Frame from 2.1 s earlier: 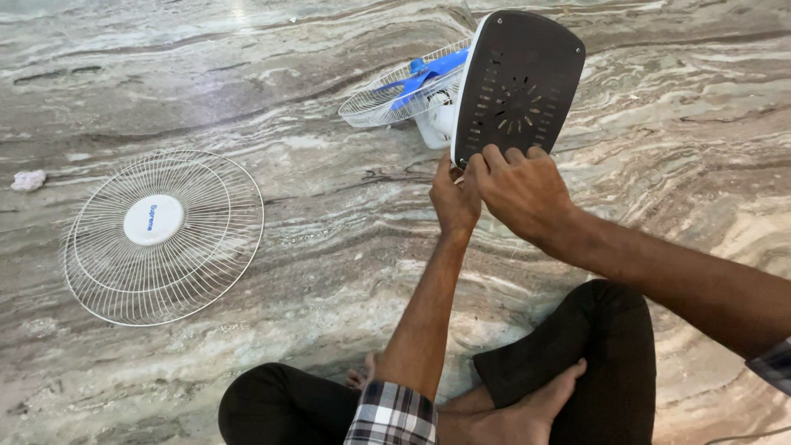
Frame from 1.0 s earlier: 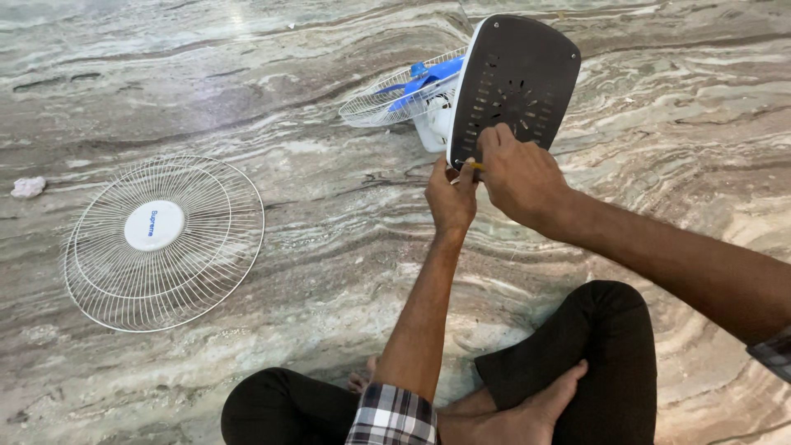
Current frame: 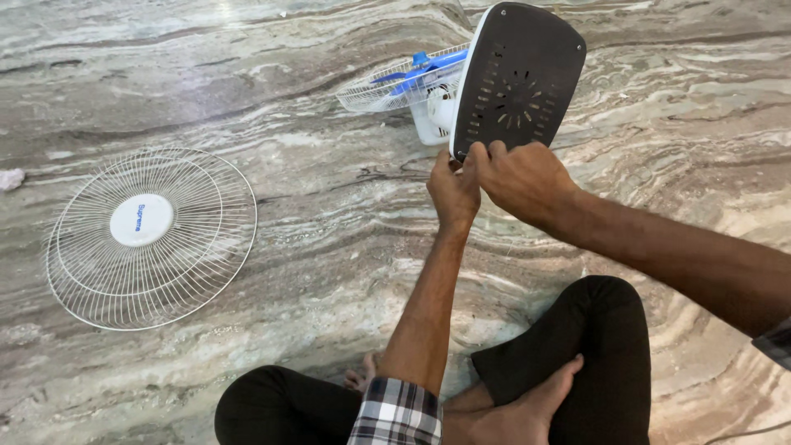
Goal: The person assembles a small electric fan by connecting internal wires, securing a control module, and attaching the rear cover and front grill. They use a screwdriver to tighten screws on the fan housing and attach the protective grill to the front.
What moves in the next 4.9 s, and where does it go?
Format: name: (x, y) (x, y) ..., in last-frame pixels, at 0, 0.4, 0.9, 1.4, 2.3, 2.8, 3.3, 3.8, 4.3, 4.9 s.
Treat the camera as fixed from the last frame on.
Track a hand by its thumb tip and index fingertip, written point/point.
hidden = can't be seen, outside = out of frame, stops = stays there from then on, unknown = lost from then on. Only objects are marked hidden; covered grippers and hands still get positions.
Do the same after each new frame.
table fan with blue blades: (473, 87) (477, 93) (476, 96) (490, 110) (499, 119) (484, 155) (481, 153) (473, 157) (469, 159) (457, 169)
yellow screwdriver: (487, 162) (489, 162) hidden hidden hidden (591, 144) (534, 138) (466, 185) (481, 192) (515, 219)
left hand: (472, 151)/(464, 147) (474, 158)/(463, 149) (477, 159)/(467, 155) (485, 166)/(473, 162) (472, 180)/(464, 166) (446, 212)/(432, 195) (442, 234)/(433, 222) (438, 249)/(411, 230) (401, 215)/(373, 202) (415, 213)/(368, 216)
right hand: (494, 172)/(499, 162) (483, 170)/(499, 153) (483, 177)/(495, 165) (503, 187)/(507, 178) (484, 183)/(499, 202) (553, 149)/(588, 149) (501, 179)/(537, 147) (456, 217)/(475, 190) (463, 189)/(468, 200) (492, 213)/(496, 215)

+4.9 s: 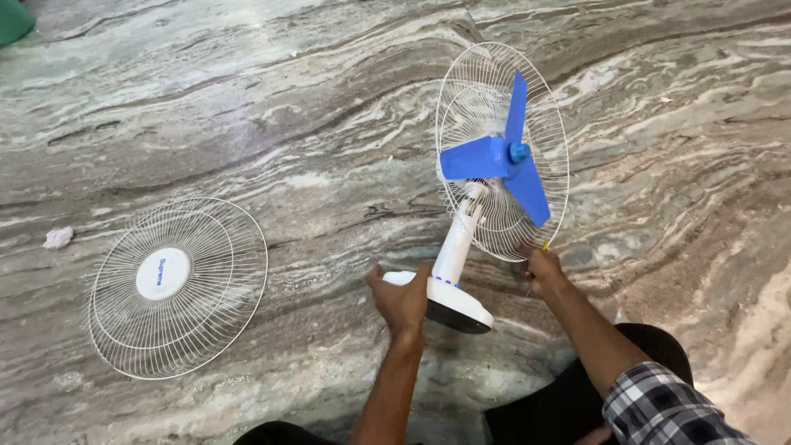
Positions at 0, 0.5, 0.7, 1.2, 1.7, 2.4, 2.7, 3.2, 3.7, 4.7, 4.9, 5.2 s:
table fan with blue blades: (476, 198) (441, 187) (448, 204) (424, 238) (423, 243) (439, 242) stops
yellow screwdriver: (545, 248) (506, 235) (500, 269) (408, 350) (385, 318) (271, 371) (286, 352) (292, 341) (285, 317) hidden hidden hidden
white wire front grill with logo: (167, 277) (167, 277) (167, 277) (167, 277) (167, 277) (167, 277) (167, 277) (163, 271) (177, 292) (175, 321) (154, 336) (111, 345)
left hand: (423, 266)/(377, 267) (372, 261)/(330, 248) (344, 259)/(311, 240) (313, 261)/(265, 253) (292, 253)/(258, 261) (179, 363)/(173, 391) (172, 388)/(156, 400) (191, 325)/(164, 319) (211, 349)/(154, 356) (114, 401)/(69, 414) (71, 421)/(26, 440) outside
right hand: (518, 243)/(523, 244) (481, 238)/(489, 244) (471, 265)/(482, 270) (408, 303)/(410, 306) (354, 331)/(369, 313) (274, 388)/(271, 355) (293, 365)/(279, 352) (285, 365)/(292, 332) (269, 360)/(283, 321) (260, 352)/(221, 314) (249, 366)/(212, 323) (233, 366)/(178, 335)

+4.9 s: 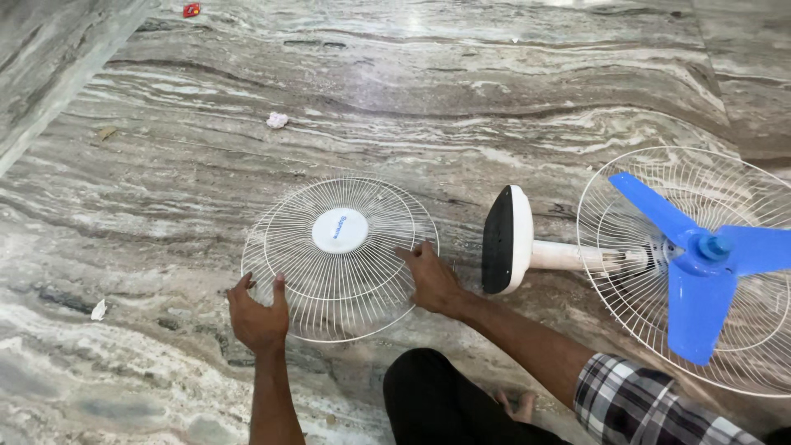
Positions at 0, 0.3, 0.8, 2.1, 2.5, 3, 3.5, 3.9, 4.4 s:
white wire front grill with logo: (340, 237) (322, 234) (356, 178) (767, 258) (779, 263) (765, 263) (728, 255) (719, 256) (720, 259)
left hand: (281, 275)/(249, 275) (252, 289)/(218, 298) (254, 245)/(221, 255) (676, 306)/(622, 289) (687, 310)/(630, 292) (678, 309)/(623, 287) (610, 276)/(560, 260) (604, 265)/(561, 243) (610, 264)/(564, 243)
right hand: (418, 297)/(399, 248) (422, 292)/(392, 246) (482, 280)/(459, 206) outside outside outside outside outside outside

